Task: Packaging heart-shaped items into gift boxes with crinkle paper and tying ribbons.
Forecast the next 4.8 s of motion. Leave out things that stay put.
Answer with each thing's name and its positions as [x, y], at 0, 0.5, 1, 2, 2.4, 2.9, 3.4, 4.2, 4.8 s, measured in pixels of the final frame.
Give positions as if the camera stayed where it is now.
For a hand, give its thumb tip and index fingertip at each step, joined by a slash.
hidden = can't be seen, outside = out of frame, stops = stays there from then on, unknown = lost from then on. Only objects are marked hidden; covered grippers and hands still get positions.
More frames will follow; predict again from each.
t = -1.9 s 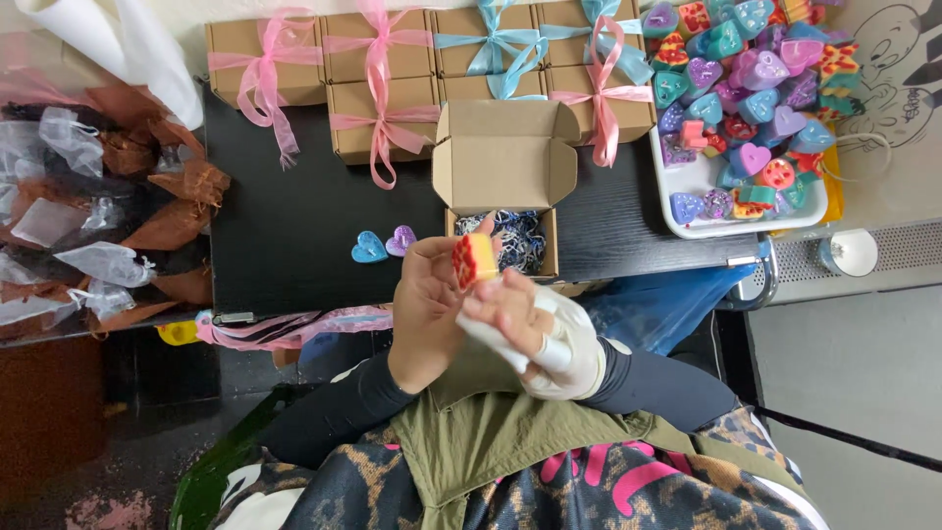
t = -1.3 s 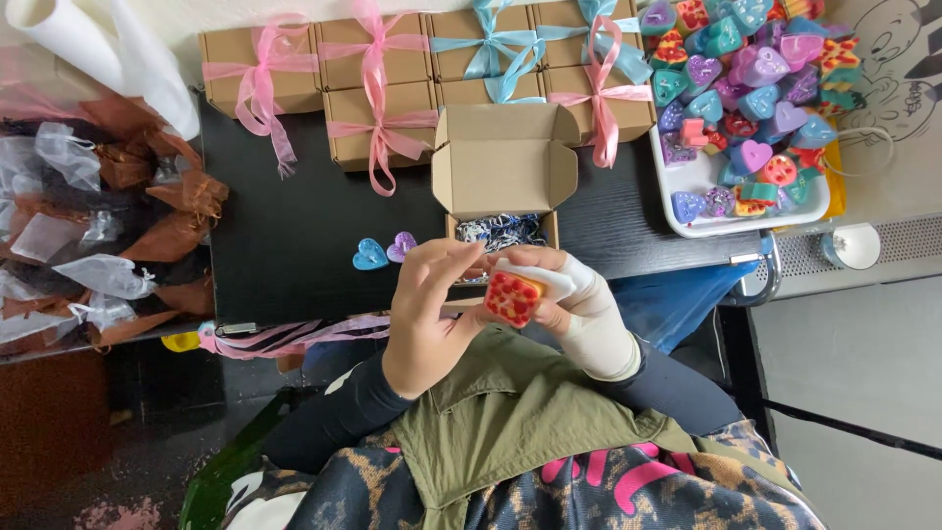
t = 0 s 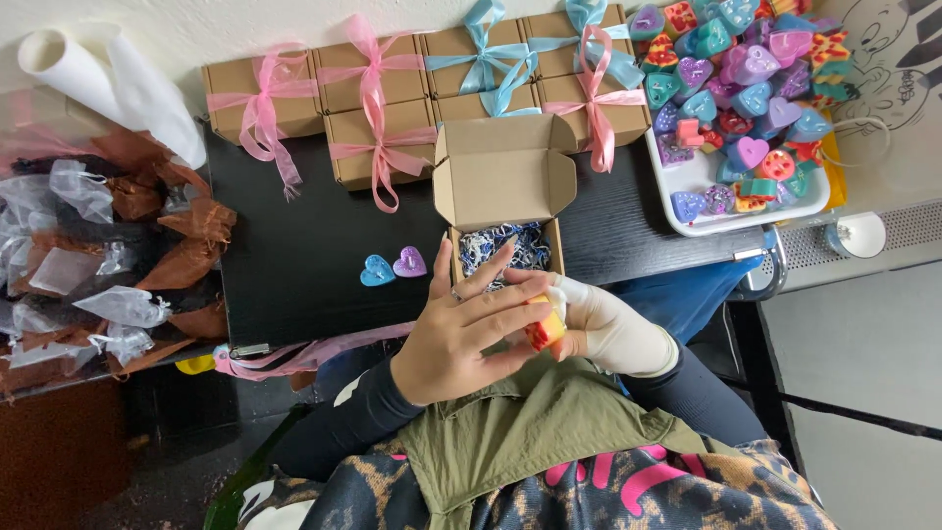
red and yellow square candle: [545, 324] [526, 303] [409, 274] [303, 239] stops
white wiping cloth: [555, 303] [542, 318] [587, 241] [616, 177] [609, 173] stops
open cardboard box with crinkle paper: [505, 213] [505, 213] [505, 213] [505, 213] [492, 197] [509, 183] [502, 178] stops
white organza pouch: [81, 188] [81, 188] [81, 188] [81, 188] [81, 188] [81, 188] [81, 188] [81, 188] [30, 156]
white organza pouch: [124, 306] [124, 306] [124, 306] [124, 306] [112, 310] [96, 287] hidden hidden hidden
left hand: [531, 345]/[545, 310] [535, 350]/[530, 298] [425, 293]/[381, 245] [314, 253]/[264, 205] [113, 334]/[110, 304] [91, 296]/[74, 305] [56, 230]/[52, 213] outside [36, 184]/[29, 178]
right hand: [557, 354]/[512, 274] [528, 316]/[505, 300] [578, 271]/[594, 223] [609, 228]/[611, 192] [498, 290]/[504, 276] [524, 269]/[529, 241] [522, 268]/[528, 226] [525, 259]/[526, 228] [533, 258]/[533, 231]

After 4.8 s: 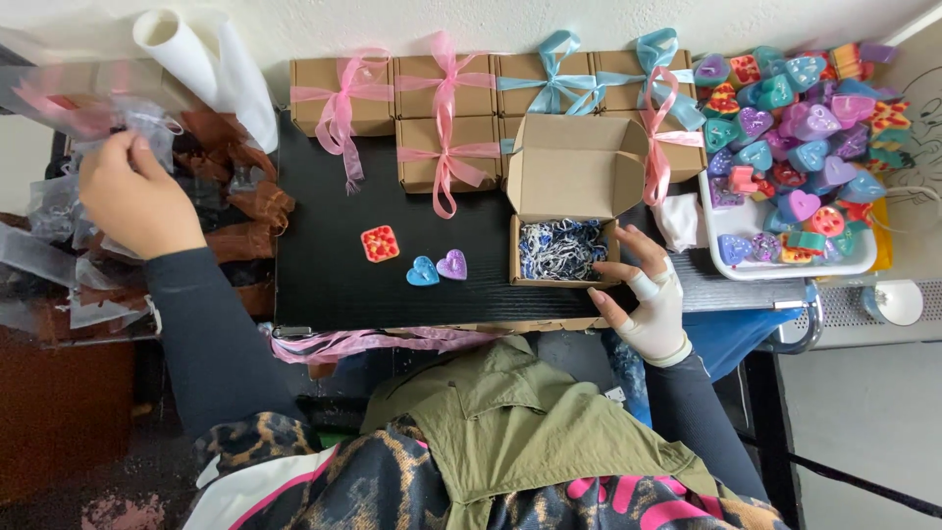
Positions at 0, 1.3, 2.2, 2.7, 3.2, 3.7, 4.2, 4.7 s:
purple heart candle: [452, 265] [452, 265] [452, 265] [459, 260] [466, 254] [527, 324] [513, 326] [520, 317]
white organza pouch: [144, 130] [555, 314] [485, 352] [426, 324] [426, 314] [494, 320] [514, 326] [523, 316]
left hand: [144, 156]/[139, 149] [533, 342]/[524, 321] [470, 362]/[502, 307] [448, 360]/[447, 330] [446, 336]/[432, 313] [490, 336]/[491, 300] [532, 348]/[524, 313] [547, 352]/[532, 312]
right hand: [592, 293]/[598, 267] [574, 312]/[595, 317] [508, 370]/[522, 349] [463, 293]/[440, 244] [461, 282]/[465, 231] [515, 371]/[534, 299] [516, 370]/[509, 301] [539, 349]/[552, 327]

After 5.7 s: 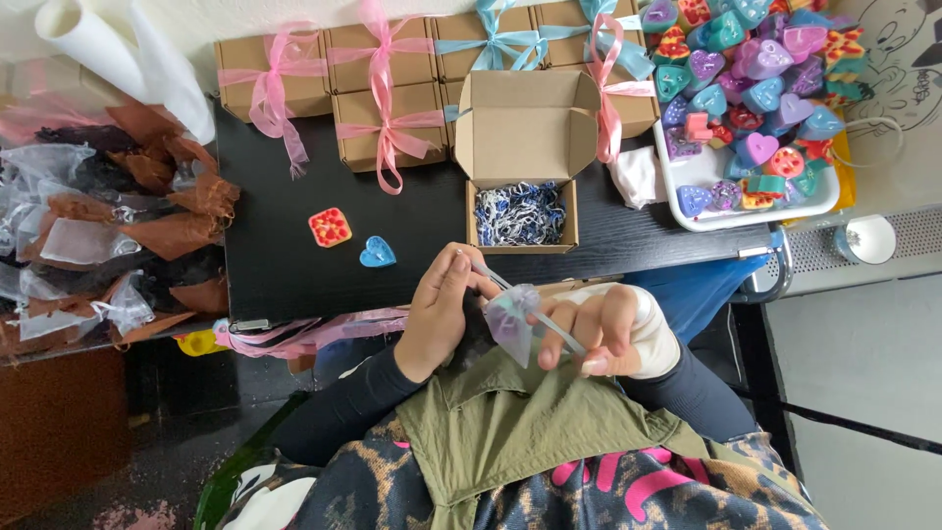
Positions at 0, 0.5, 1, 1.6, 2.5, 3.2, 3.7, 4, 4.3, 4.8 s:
purple heart candle: [509, 327] [527, 293] [565, 220] [541, 205] stops
blue heart candle: [377, 252] [377, 252] [377, 252] [377, 252] [377, 252] [456, 269] [504, 283] [527, 273] [498, 334] [513, 314]
white organza pouch: [511, 319] [525, 286] [568, 213] [544, 198] [540, 191] stops
black organza pouch: [471, 333] hidden hidden hidden hidden hidden hidden [469, 310] [430, 281] [419, 285]
left hand: [461, 257]/[483, 270] [518, 298]/[525, 291] [507, 270]/[494, 239] [484, 258]/[484, 253] [453, 270]/[435, 231] [465, 291]/[449, 243] [505, 310]/[505, 259] [484, 263]/[467, 218] [386, 217]/[422, 193] [386, 211]/[421, 197]
right hand: [583, 362]/[618, 345] [589, 282]/[595, 255] [568, 215]/[577, 185] [550, 199]/[561, 170] [548, 229]/[558, 210] [509, 288]/[502, 251] [531, 300]/[493, 267] [542, 297]/[510, 254] [505, 358]/[485, 316] [513, 333]/[502, 294]

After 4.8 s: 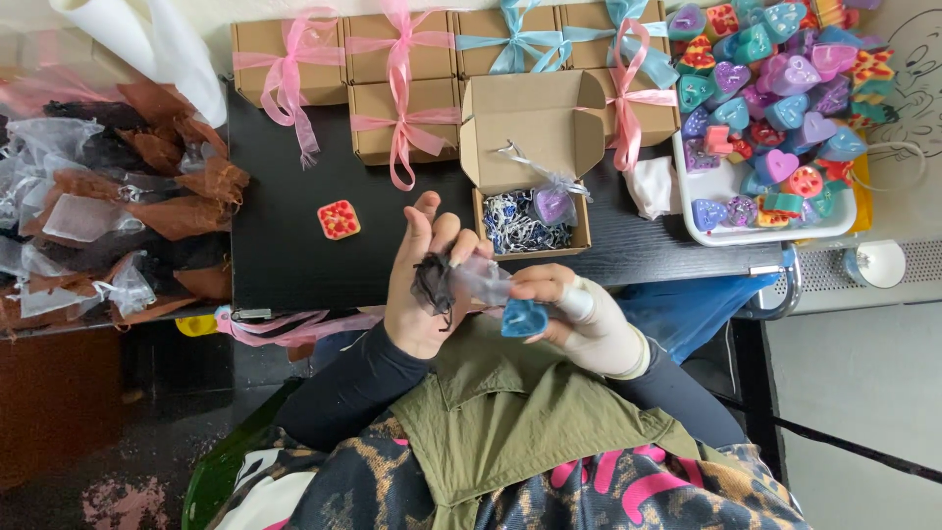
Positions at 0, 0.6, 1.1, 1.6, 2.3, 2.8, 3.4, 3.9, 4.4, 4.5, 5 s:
blue heart candle: [524, 318] [574, 319] [544, 329] [575, 323] [574, 312] [560, 309] [549, 321] [528, 309] [510, 301] [508, 305] [496, 346]
white organza pouch: [480, 280] [524, 299] [512, 286] [508, 319] [512, 358] [508, 321] [508, 314] [504, 307] [510, 287] [509, 294] [504, 326]
left hand: [402, 208]/[437, 196] [501, 313]/[504, 279] [498, 293]/[488, 270] [473, 301]/[476, 280] [495, 346]/[481, 324] [507, 373]/[517, 242] [508, 340]/[518, 303] [514, 337]/[513, 301] [532, 332]/[519, 283] [525, 328]/[515, 282] [469, 270]/[521, 273]
right hand: [522, 337]/[513, 297] [576, 344]/[555, 299] [542, 346]/[534, 305] [572, 349]/[566, 297] [579, 342]/[558, 286] [554, 336]/[554, 281] [545, 347]/[551, 297] [536, 335]/[547, 302] [533, 313]/[536, 297] [535, 311]/[542, 297] [562, 329]/[582, 303]

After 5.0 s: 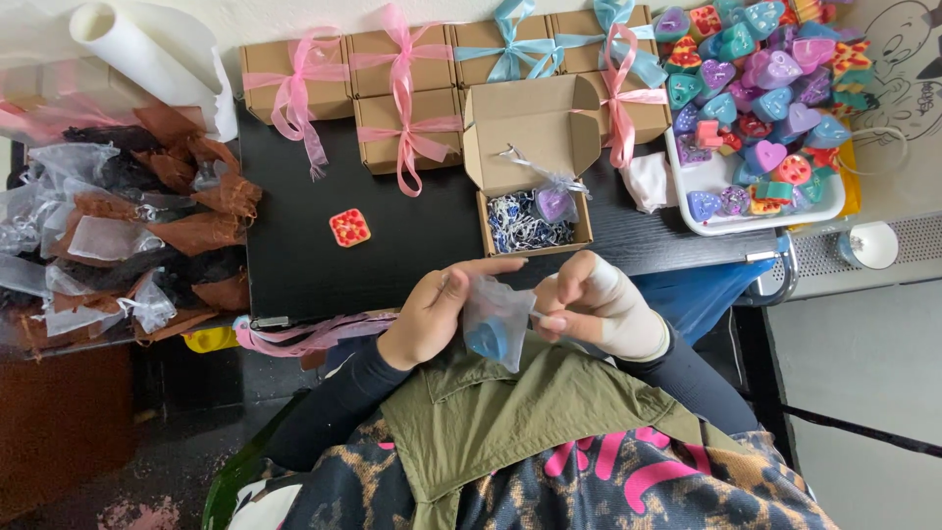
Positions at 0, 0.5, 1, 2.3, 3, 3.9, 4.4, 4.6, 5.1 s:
red and yellow square candle: [349, 227] [349, 227] [349, 227] [349, 227] [489, 269] [508, 309] [502, 304] [499, 310] [538, 329]
blue heart candle: [487, 339] [491, 303] [506, 212] [485, 187] stops
open cardboard box with crinkle paper: [533, 177] [533, 177] [522, 168] [506, 164] [517, 159] stops
white organza pouch: [496, 322] [499, 298] [512, 210] [499, 199] [492, 185] stops
black organza pouch: hidden hidden hidden hidden hidden [460, 262] [460, 271] [459, 275] [478, 308]
left hand: [460, 270]/[512, 272] [466, 250]/[501, 243] [486, 251]/[478, 229] [360, 251]/[305, 206] [485, 292]/[474, 235] [472, 259]/[445, 222] [478, 268]/[454, 247] [479, 269]/[456, 253] [411, 246]/[412, 229]
right hand: [554, 324]/[571, 297] [528, 299]/[528, 248] [515, 218]/[526, 193] [531, 197]/[541, 184] [535, 272]/[521, 225] [510, 352]/[498, 294] [502, 348]/[491, 287] [504, 352]/[486, 294] [550, 369]/[525, 309]

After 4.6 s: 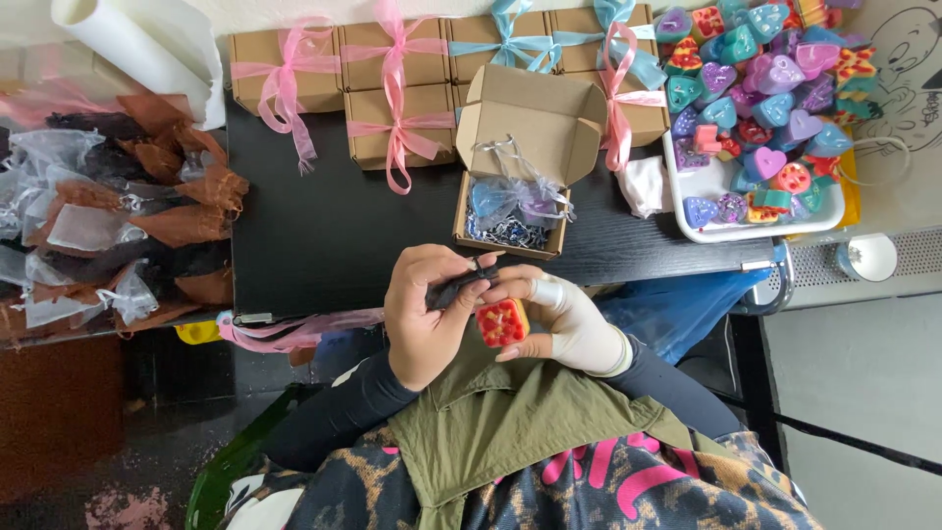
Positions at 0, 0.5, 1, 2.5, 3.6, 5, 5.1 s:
red and yellow square candle: [502, 322] [542, 344] [550, 366] [523, 315] [479, 314] [512, 255] [511, 254]
open cardboard box with crinkle paper: [523, 168] [523, 168] [523, 168] [523, 168] [523, 168] [507, 190] [508, 189]
black organza pouch: [461, 284] [480, 317] [483, 363] [492, 312] [486, 303] [512, 250] [511, 249]
left hand: [481, 279]/[459, 262] [413, 255]/[414, 238] [479, 334]/[478, 324] [498, 339]/[498, 293] [477, 262]/[505, 260] [482, 277]/[493, 270] [478, 277]/[491, 271]
right hand: [505, 362]/[487, 303] [551, 381]/[527, 320] [574, 403]/[532, 353] [525, 353]/[520, 284] [532, 330]/[546, 318] [509, 242]/[505, 215] [506, 241]/[501, 215]

